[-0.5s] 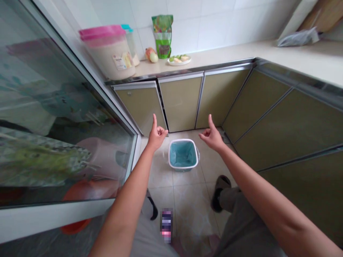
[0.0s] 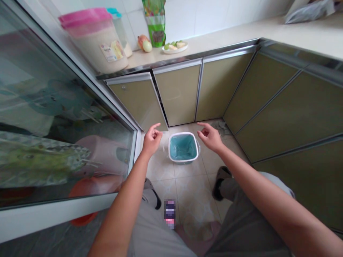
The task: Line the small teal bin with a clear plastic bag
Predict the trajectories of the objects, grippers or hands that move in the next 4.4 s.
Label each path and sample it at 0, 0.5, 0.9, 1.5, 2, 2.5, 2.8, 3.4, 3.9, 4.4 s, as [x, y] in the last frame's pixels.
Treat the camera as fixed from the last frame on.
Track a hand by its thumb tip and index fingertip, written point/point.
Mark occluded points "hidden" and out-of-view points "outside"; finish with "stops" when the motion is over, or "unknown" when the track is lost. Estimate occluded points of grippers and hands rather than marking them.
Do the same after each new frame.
white hinged bin rim: [183, 146] [183, 146] [183, 147] [178, 136] [179, 123] stops
left hand: [163, 133]/[160, 124] [164, 161]/[164, 157] [164, 158]/[163, 153] [162, 157]/[162, 152] [163, 159]/[164, 154] [165, 159]/[165, 155] [167, 158]/[166, 155] [166, 154]/[166, 152] [167, 148]/[165, 148] [162, 144]/[162, 144]
right hand: [198, 132]/[197, 124] [195, 162]/[194, 161] [193, 160]/[192, 161] [190, 135]/[189, 135] [189, 113]/[190, 112] [187, 113]/[193, 109] [190, 113]/[194, 109] [207, 146]/[204, 148] [201, 144]/[201, 146] [199, 141]/[202, 146]

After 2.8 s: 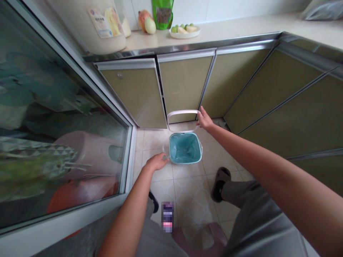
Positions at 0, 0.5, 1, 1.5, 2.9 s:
clear plastic bag: [185, 148] [185, 148] [185, 149] [188, 154] [195, 190]
left hand: [168, 160]/[166, 156] [166, 154]/[165, 152] [168, 148]/[165, 147] [165, 147]/[164, 146] [167, 166]/[169, 162]
right hand: [197, 111]/[201, 107] [209, 147]/[206, 148] [204, 145]/[204, 146] [208, 145]/[211, 150] [220, 171]/[223, 172]

